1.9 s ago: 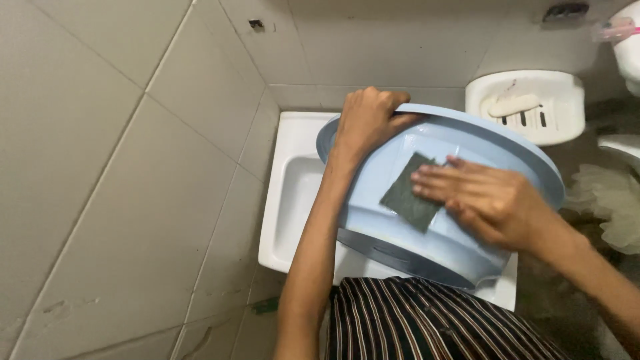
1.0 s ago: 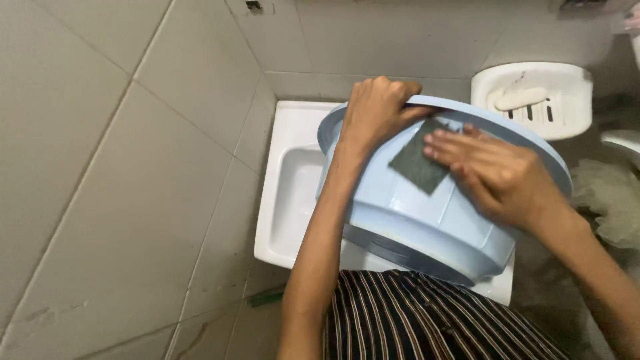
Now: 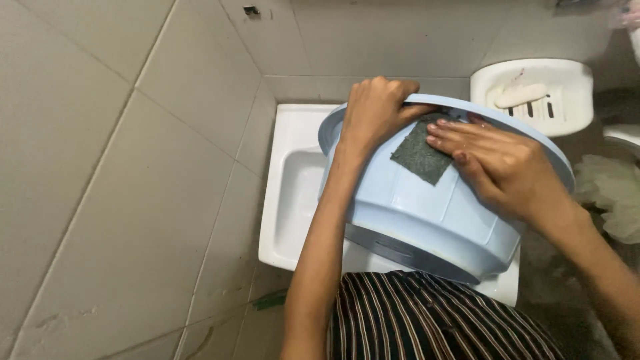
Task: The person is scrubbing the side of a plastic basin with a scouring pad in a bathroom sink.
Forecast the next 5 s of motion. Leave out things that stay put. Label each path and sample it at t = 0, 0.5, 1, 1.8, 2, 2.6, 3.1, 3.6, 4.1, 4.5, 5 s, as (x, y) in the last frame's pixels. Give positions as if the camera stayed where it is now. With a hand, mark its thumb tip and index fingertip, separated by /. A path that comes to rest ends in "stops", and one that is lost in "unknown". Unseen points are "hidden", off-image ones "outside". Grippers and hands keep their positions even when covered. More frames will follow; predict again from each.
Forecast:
dark green scouring pad: (426, 149) (425, 145) (428, 144) (423, 150) (419, 165) (406, 201) (420, 182) (433, 150) (428, 143) (431, 149) (434, 145)
right hand: (449, 160)/(429, 152) (447, 155)/(427, 145) (461, 141)/(435, 136) (446, 161)/(424, 151) (437, 180)/(418, 164) (428, 215)/(405, 202) (443, 194)/(415, 184) (455, 167)/(427, 159) (449, 154)/(425, 147) (452, 169)/(425, 158) (460, 154)/(435, 147)

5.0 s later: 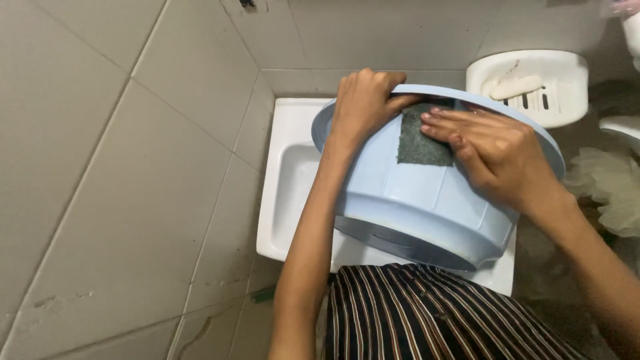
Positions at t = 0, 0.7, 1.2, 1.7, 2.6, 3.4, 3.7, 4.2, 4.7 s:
dark green scouring pad: (427, 133) (410, 181) (414, 175) (417, 165) (411, 166) (409, 168) (420, 130) (419, 129) (416, 136)
right hand: (452, 141)/(428, 136) (432, 197)/(409, 183) (439, 189)/(415, 177) (440, 174)/(419, 169) (438, 176)/(416, 174) (437, 170)/(413, 163) (446, 132)/(425, 135) (444, 135)/(423, 137) (441, 148)/(424, 143)

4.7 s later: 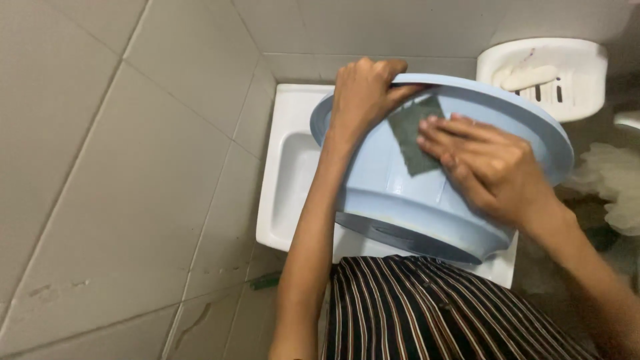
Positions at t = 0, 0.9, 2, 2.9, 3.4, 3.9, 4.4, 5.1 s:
dark green scouring pad: (421, 135) (420, 132) (411, 177) (407, 172) (403, 177) (409, 173) (415, 173) (430, 140)
left hand: (427, 85)/(394, 83) (424, 88)/(397, 82) (429, 96)/(403, 91) (424, 96)/(394, 94) (422, 97)/(394, 94) (422, 96)/(390, 95) (424, 95)/(396, 92) (426, 92)/(397, 90)
right hand: (447, 149)/(429, 142) (446, 147)/(425, 141) (440, 190)/(416, 181) (443, 175)/(418, 168) (433, 186)/(411, 177) (444, 191)/(418, 175) (454, 186)/(427, 176) (463, 143)/(436, 140)

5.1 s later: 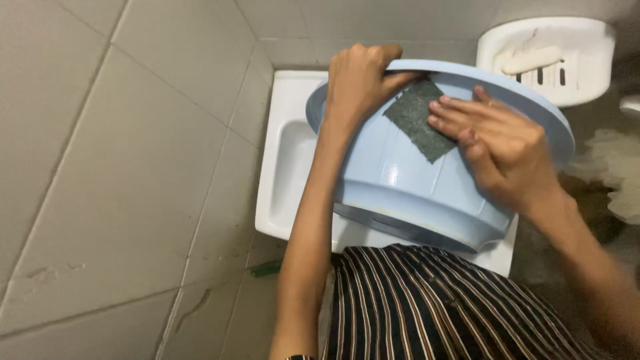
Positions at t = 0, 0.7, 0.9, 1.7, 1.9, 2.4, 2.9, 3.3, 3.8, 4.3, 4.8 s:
dark green scouring pad: (427, 120) (436, 118) (417, 156) (422, 151) (441, 119) (431, 117) (428, 104) (422, 114) (414, 127) (409, 128) (412, 122)
left hand: (424, 70)/(393, 69) (421, 72)/(394, 69) (426, 74)/(392, 71) (433, 73)/(401, 72) (438, 69)/(412, 63) (434, 65)/(402, 66) (427, 60)/(397, 61) (431, 64)/(401, 60) (438, 58)/(404, 58) (430, 70)/(406, 65) (432, 70)/(399, 69)
right hand: (462, 122)/(434, 121) (467, 126)/(441, 120) (451, 165)/(428, 153) (453, 174)/(425, 157) (472, 129)/(443, 120) (458, 122)/(432, 113) (455, 109)/(430, 100) (450, 121)/(426, 114) (442, 132)/(414, 126) (434, 139)/(411, 130) (434, 137)/(412, 122)

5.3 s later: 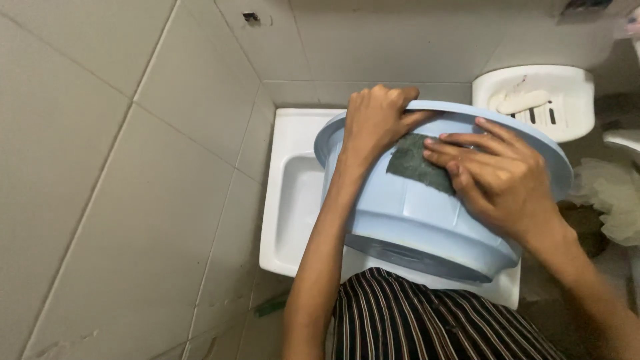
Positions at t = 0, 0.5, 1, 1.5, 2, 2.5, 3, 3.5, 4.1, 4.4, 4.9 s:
dark green scouring pad: (425, 163) (431, 150) (443, 212) (500, 175) (450, 189) (455, 195) (457, 165) (454, 170) (443, 193) (462, 156) (453, 160)
left hand: (440, 113)/(407, 112) (426, 105)/(400, 106) (418, 116)/(392, 115) (452, 135)/(436, 124) (435, 120)/(418, 111) (427, 117)/(409, 110) (431, 122)/(406, 118) (434, 114)/(402, 113) (438, 114)/(404, 111) (438, 111)/(412, 108) (434, 113)/(405, 112)
right hand: (449, 171)/(432, 165) (457, 152)/(438, 149) (460, 241)/(455, 216) (513, 175)/(516, 163) (448, 227)/(443, 194) (462, 227)/(442, 209) (455, 209)/(437, 178) (453, 210)/(439, 178) (449, 236)/(436, 182) (463, 194)/(442, 156) (459, 197)/(440, 159)

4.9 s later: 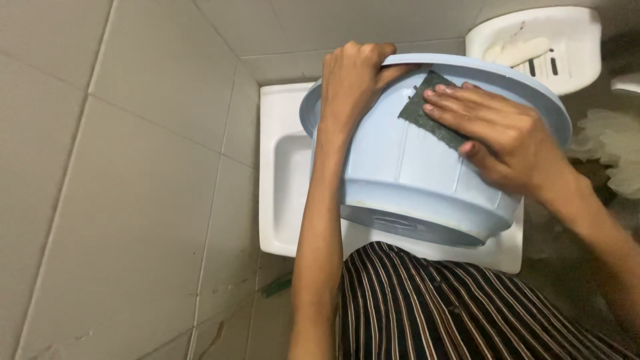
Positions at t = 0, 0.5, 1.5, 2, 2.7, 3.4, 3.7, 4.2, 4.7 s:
dark green scouring pad: (441, 112) (439, 120) (435, 168) (435, 146) (425, 170) (441, 113) (429, 161) (434, 141) (443, 111)
left hand: (418, 63)/(386, 67) (419, 67)/(386, 66) (419, 70)/(395, 61) (417, 75)/(382, 76) (414, 73)/(388, 69) (406, 69)/(380, 68) (410, 73)/(388, 64) (407, 73)/(377, 74) (404, 70)/(379, 67)
right hand: (449, 152)/(427, 114) (451, 159)/(425, 114) (455, 211)/(421, 164) (460, 190)/(423, 152) (458, 215)/(416, 163) (463, 154)/(432, 118) (459, 218)/(419, 158) (462, 192)/(421, 151) (459, 157)/(427, 120)

